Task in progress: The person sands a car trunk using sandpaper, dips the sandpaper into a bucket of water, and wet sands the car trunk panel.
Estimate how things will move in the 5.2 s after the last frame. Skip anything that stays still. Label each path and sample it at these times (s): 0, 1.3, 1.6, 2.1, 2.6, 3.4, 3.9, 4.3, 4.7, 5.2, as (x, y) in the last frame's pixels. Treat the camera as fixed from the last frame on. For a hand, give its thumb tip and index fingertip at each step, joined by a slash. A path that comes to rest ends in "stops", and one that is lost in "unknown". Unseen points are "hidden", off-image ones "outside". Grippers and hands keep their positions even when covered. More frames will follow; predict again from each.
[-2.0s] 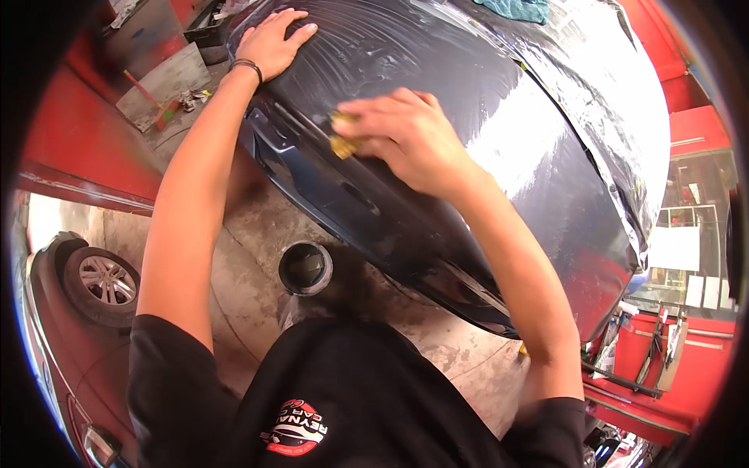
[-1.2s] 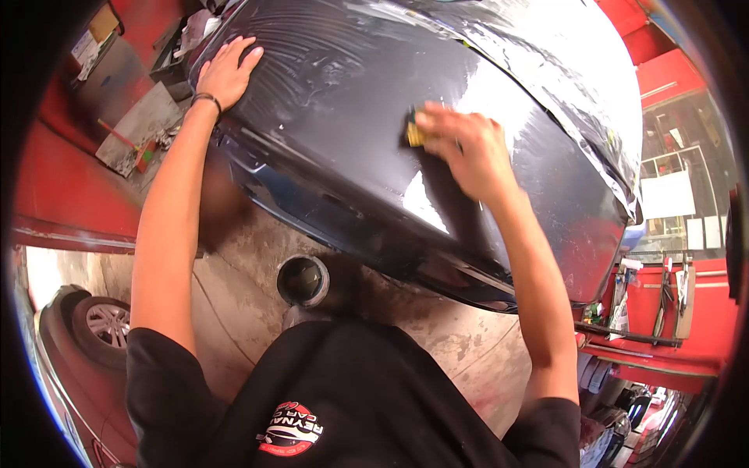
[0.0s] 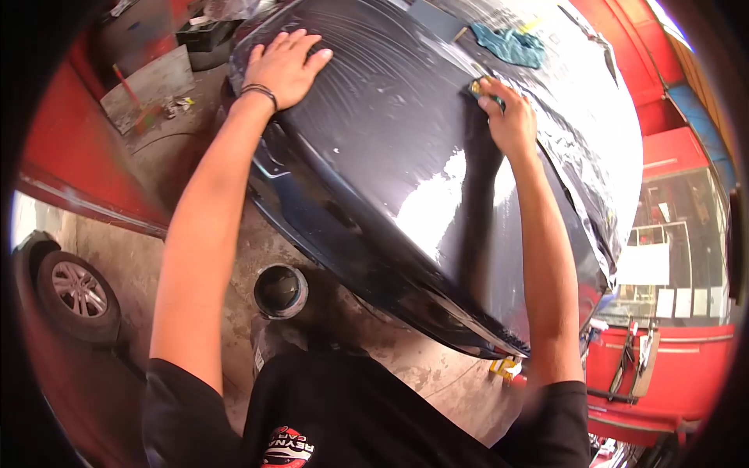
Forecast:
yellow and green sanding block wrapped in sandpaper: (485, 94) (391, 55) (386, 183) (311, 103) (357, 170) (370, 277) (257, 299) (201, 85) (248, 48) (274, 33)
left hand: (327, 56)/(313, 34) (319, 55)/(309, 39) (319, 55)/(310, 37) (310, 49)/(310, 41) (310, 39)/(311, 40) (184, 363)/(187, 353) (223, 313)/(271, 245) (202, 105)/(218, 73) (249, 66)/(258, 42) (271, 49)/(280, 34)
right hand: (484, 101)/(483, 83) (389, 62)/(385, 45) (407, 191)/(391, 171) (327, 117)/(313, 100) (367, 189)/(358, 163) (378, 288)/(383, 257) (297, 277)/(254, 271) (410, 178)/(419, 175) (473, 191)/(482, 193) (474, 201)/(481, 198)

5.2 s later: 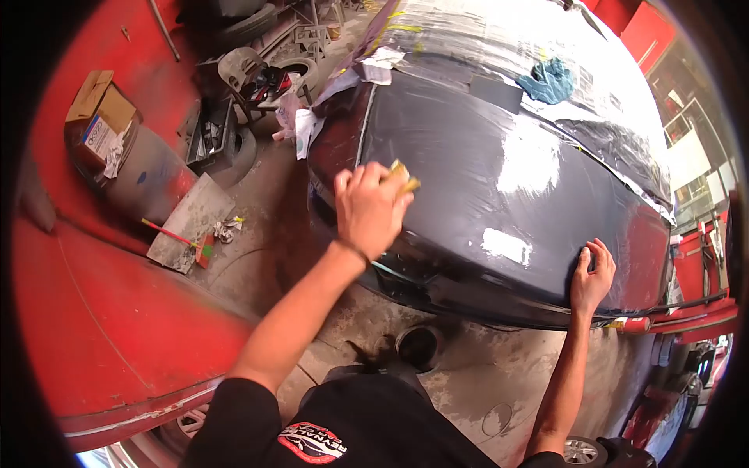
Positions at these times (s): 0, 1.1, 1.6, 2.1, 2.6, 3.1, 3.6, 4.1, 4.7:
yellow and green sanding block wrapped in sandpaper: (399, 180) (472, 99) (482, 104) (475, 96) (442, 126) (424, 130) (426, 131) (421, 128) (419, 136)
gray sandpaper sheet: (495, 94) (495, 94) (495, 94) (495, 94) (495, 94) (446, 75) (450, 69) (397, 166) (343, 272)
left hand: (408, 198)/(407, 180) (464, 110)/(484, 103) (475, 115)/(495, 107) (468, 108)/(487, 101) (431, 138)/(451, 130) (416, 140)/(434, 128) (417, 142)/(433, 128) (412, 141)/(425, 128) (419, 144)/(437, 136)
right hand: (588, 250)/(591, 245) (581, 240)/(587, 240) (581, 247)/(587, 249) (579, 243)/(588, 244) (578, 239)/(590, 238) (450, 70)/(471, 58) (476, 94)/(495, 80) (511, 61)/(517, 63) (332, 282)/(334, 285)

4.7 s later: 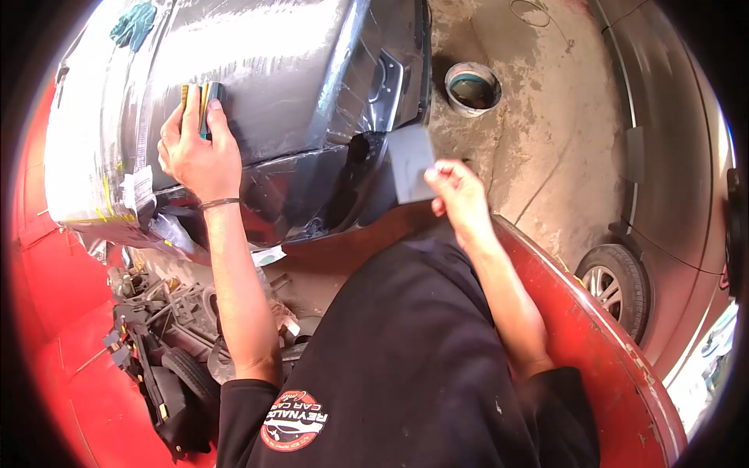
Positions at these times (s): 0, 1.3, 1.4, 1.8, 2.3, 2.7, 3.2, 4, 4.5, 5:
yellow and green sanding block wrapped in sandpaper: (204, 109) (206, 118) (215, 86) (265, 83) outside outside outside outside (244, 105) (167, 181)
left hand: (215, 105)/(198, 87) (221, 135)/(209, 107) (229, 104)/(221, 78) (266, 112)/(268, 74) outside outside outside outside (120, 168)/(113, 159) (111, 184)/(102, 189)
right hand: (429, 171)/(431, 170) (419, 197)/(418, 172) (427, 188)/(426, 169) (442, 176)/(441, 171) (473, 142)/(471, 140) (500, 142)/(496, 140) outside outside (260, 119)/(215, 104) (183, 179)/(161, 187)

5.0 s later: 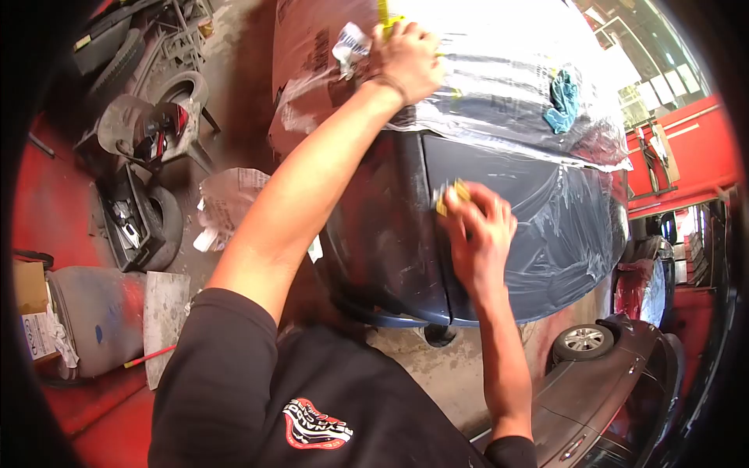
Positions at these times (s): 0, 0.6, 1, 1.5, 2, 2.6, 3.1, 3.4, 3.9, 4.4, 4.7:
yellow and green sanding block wrapped in sandpaper: (452, 199) (441, 160) (452, 148) (473, 150) (450, 151) (446, 146) (459, 249) (463, 293) (461, 283) (467, 317) (557, 294)
left hand: (437, 63)/(431, 42) (438, 70)/(429, 55) (439, 64)/(434, 46) (445, 60)/(437, 38) (444, 51)/(443, 28) (446, 53)/(438, 38) (449, 54)/(439, 39) (447, 52)/(437, 27) (448, 58)/(435, 34) (463, 57)/(461, 44) (459, 60)/(451, 42)
right hand: (447, 215)/(450, 195) (426, 159)/(440, 149) (438, 144)/(456, 138) (460, 147)/(475, 143) (434, 154)/(446, 141) (432, 155)/(442, 140) (446, 255)/(454, 237) (449, 295)/(456, 278) (454, 288)/(467, 270) (470, 314)/(485, 304) (549, 287)/(557, 290)

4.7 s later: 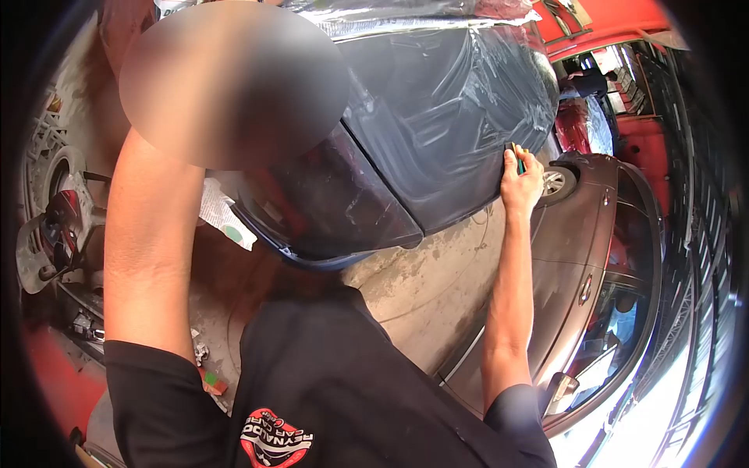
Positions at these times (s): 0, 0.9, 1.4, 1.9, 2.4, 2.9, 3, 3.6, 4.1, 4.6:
yellow and green sanding block wrapped in sandpaper: (517, 159) (478, 159) (448, 159) (440, 92) (448, 36) (461, 35) (462, 36) (402, 126) (371, 95) (383, 118)
right hand: (506, 155)/(515, 155) (452, 150)/(448, 129) (454, 162)/(445, 139) (440, 111)/(441, 86) (437, 47)/(442, 34) (443, 45)/(449, 33) (449, 47)/(455, 35) (404, 144)/(403, 118) (368, 121)/(359, 102) (378, 144)/(372, 123)

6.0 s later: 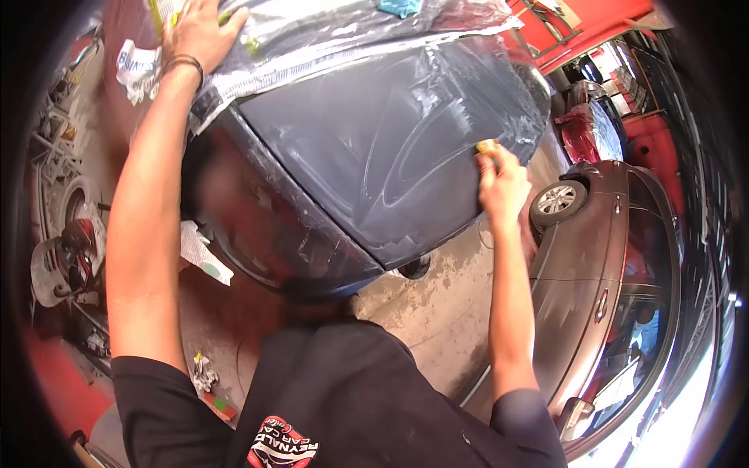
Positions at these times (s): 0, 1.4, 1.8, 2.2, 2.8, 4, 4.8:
yellow and green sanding block wrapped in sandpaper: (487, 151) (292, 74) (391, 87) (401, 105) stops
left hand: (239, 18)/(238, 6) (242, 14)/outside stops
right hand: (481, 159)/(486, 150) (279, 83)/(294, 48) (350, 79)/(363, 62) (179, 101)/(194, 102) (190, 136)/(196, 134) (194, 173)/(198, 143) (396, 2)/outside

